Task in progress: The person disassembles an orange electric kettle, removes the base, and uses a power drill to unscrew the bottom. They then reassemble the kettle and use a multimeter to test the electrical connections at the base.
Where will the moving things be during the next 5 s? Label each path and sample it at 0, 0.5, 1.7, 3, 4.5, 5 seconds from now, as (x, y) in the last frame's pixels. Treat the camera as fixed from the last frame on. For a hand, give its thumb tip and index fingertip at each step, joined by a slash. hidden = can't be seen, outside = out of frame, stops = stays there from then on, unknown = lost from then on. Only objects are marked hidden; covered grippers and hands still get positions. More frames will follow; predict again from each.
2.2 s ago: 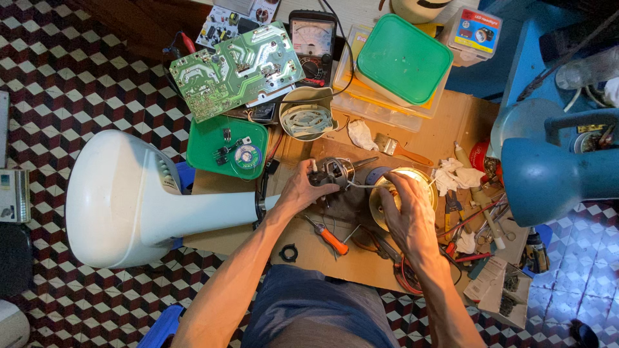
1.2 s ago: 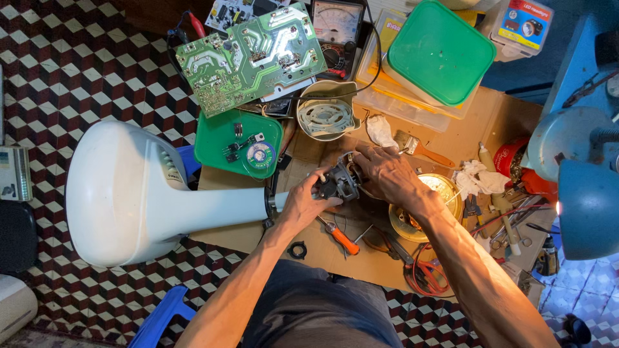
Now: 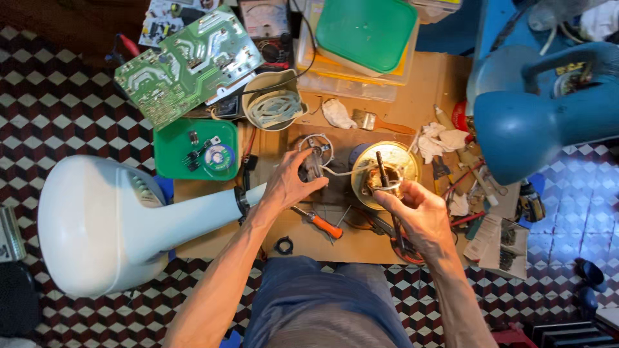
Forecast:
white table fan body with metal motor housing: (135, 227) (195, 253) (205, 279) (205, 279) (176, 248) (185, 240)
metal rotor with shaft: (385, 181) (436, 201) (418, 207) (403, 203) (439, 209) hidden
left hand: (323, 184)/(308, 151) (335, 185)/(316, 167) (417, 216)/(412, 205) (404, 213)/(400, 190) (319, 182)/(290, 161) (307, 179)/(296, 164)
right hand: (379, 194)/(381, 187) (455, 198)/(423, 199) (435, 233)/(449, 195) (459, 219)/(442, 213) (441, 218)/(450, 204) (431, 236)/(436, 223)

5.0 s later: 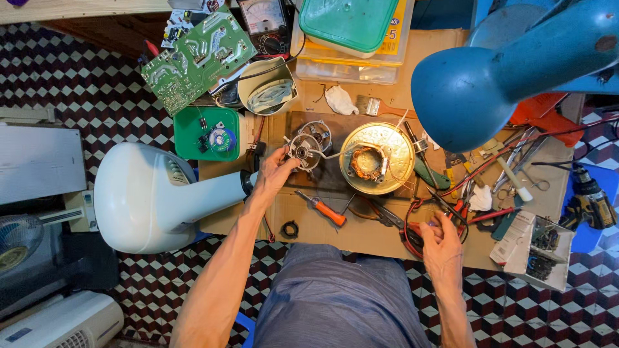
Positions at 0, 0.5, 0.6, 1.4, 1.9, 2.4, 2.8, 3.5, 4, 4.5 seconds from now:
white table fan body with metal motor housing: (169, 201) (167, 203) (167, 204) (163, 207) (155, 211) (144, 210) (153, 205) (133, 217) (113, 301) outside
copper-wound motor stator: (368, 162) (368, 162) (368, 162) (368, 162) (366, 162) (370, 160) (348, 173) (314, 172) (228, 198) (206, 324)
left hand: (296, 161)/(291, 148) (294, 164)/(294, 152) (294, 164)/(292, 151) (296, 167)/(292, 153) (276, 180)/(267, 167) (263, 194)/(243, 174) (274, 189)/(266, 166) (229, 197)/(213, 189) (165, 255)/(142, 244) outside
right hand: (424, 224)/(436, 213) (426, 230)/(437, 217) (424, 231)/(436, 218) (419, 235)/(432, 221) (354, 199)/(366, 151) (352, 183)/(355, 133) (309, 201)/(337, 143) (263, 211)/(286, 139) (165, 277)/(162, 192) outside

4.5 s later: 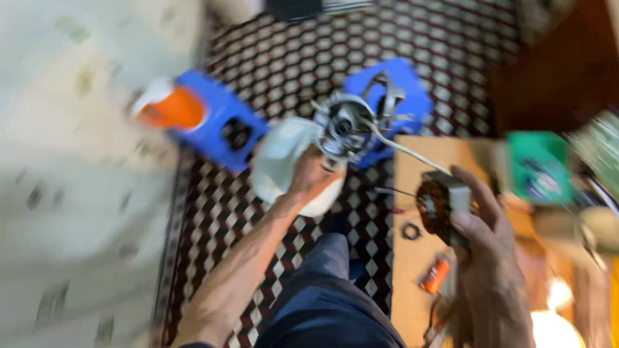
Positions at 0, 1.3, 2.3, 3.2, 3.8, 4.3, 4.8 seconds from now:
white table fan body with metal motor housing: (305, 162) (213, 278) (199, 285) (194, 287) (203, 283) stops
copper-wound motor stator: (443, 206) (121, 293) (144, 278) (155, 270) (151, 276) stops
left hand: (343, 168)/(339, 148) (171, 302)/(165, 309) (144, 300)/(138, 309) (139, 297)/(143, 304) (170, 301)/(179, 302) (197, 299)/(206, 301) (163, 296)/(181, 294)
right hand: (461, 219)/(457, 174) (100, 319)/(102, 279) (149, 286)/(132, 270) (159, 282)/(156, 264) (159, 283)/(154, 271) (168, 276)/(164, 253) (234, 264)/(241, 244)

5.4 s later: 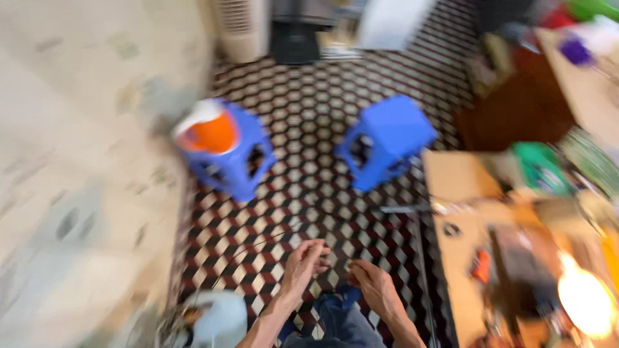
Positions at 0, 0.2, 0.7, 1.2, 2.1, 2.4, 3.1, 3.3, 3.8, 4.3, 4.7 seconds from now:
orange electric kettle with white lid: (208, 130) (208, 130) (208, 130) (208, 130) (208, 130) (208, 130) (208, 130) (217, 137) (287, 120) (394, 145) (421, 173)
left hand: (316, 245)/(322, 244) (374, 238)/(378, 241) (446, 209)/(447, 227) (536, 207)/(526, 224) (516, 229)/(509, 236) (438, 197)/(426, 186) (202, 133)/(186, 116) (204, 137)/(192, 132) (265, 119)/(263, 120) (361, 140)/(359, 138) (399, 157)/(397, 156)
right hand: (358, 266)/(351, 265) (405, 268)/(396, 274) (512, 249)/(529, 234) (521, 284)/(520, 295) (594, 273)/(590, 274) (480, 229)/(474, 221) (345, 193)/(342, 183) (342, 196)/(337, 189) (363, 142)/(358, 155) (443, 130)/(453, 134) (484, 198)/(477, 191)

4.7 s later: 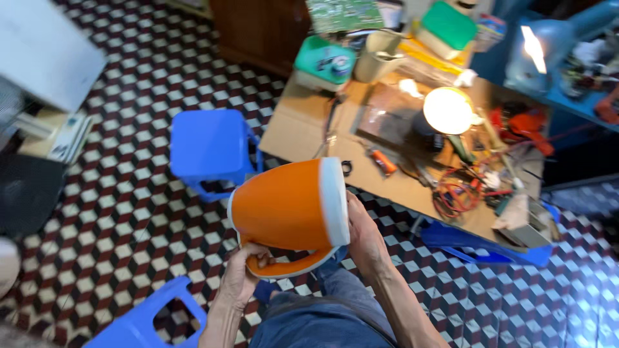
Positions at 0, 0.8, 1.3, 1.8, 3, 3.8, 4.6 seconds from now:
orange electric kettle with white lid: (288, 211) (379, 122) (407, 90) (410, 88) (413, 87) (420, 84) (425, 81)
round gold tin lid: (449, 112) (449, 112) (447, 108) (483, 130) (509, 122) (487, 150) (510, 147)
left hand: (263, 244)/(261, 244) (374, 133)/(365, 100) (399, 101)/(393, 68) (402, 98)/(397, 68) (407, 97)/(397, 70) (414, 95)/(407, 66) (414, 94)/(407, 64)
right hand: (354, 204)/(339, 191) (453, 183)/(437, 182) (464, 125)/(457, 132) (491, 151)/(483, 152) (470, 132)/(475, 128) (500, 166)/(497, 170) (524, 166)/(520, 167)

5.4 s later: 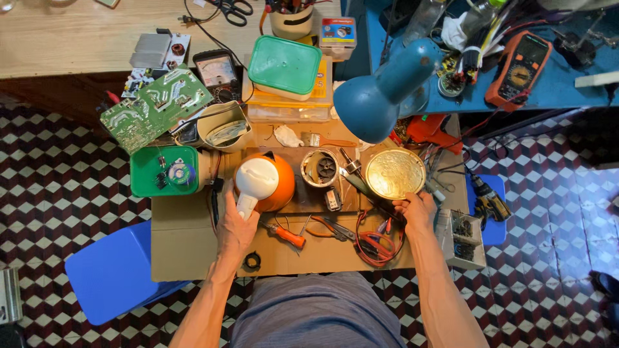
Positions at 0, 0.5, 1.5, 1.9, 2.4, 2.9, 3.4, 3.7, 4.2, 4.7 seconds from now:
round gold tin lid: (395, 174) (380, 179) (387, 150) (370, 134) (348, 113) (348, 113) (348, 113) (348, 113) (348, 113) hidden
dark open tin can: (319, 168) (319, 168) (319, 168) (319, 168) (319, 168) (239, 168) (166, 249) (175, 240) (178, 235) (178, 235)
small black component with white label: (333, 200) (333, 200) (333, 200) (333, 200) (333, 200) (333, 200) (333, 200) (333, 200) (334, 197) (457, 103)
left hand: (256, 211)/(233, 180) (259, 210)/(235, 178) (258, 210)/(234, 178) (256, 209)/(229, 178) (252, 211)/(227, 182) (208, 244)/(186, 221) (163, 264)/(165, 252) (167, 251)/(167, 248) (238, 220)/(213, 197) (275, 201)/(232, 175)
right hand: (410, 191)/(411, 189) (396, 198)/(395, 196) (404, 155)/(405, 162) (367, 155)/(368, 147) (332, 170)/(332, 170) (255, 183)/(255, 153) (177, 248)/(181, 226) (220, 263)/(216, 248) (325, 199)/(338, 179) (450, 102)/(475, 86)

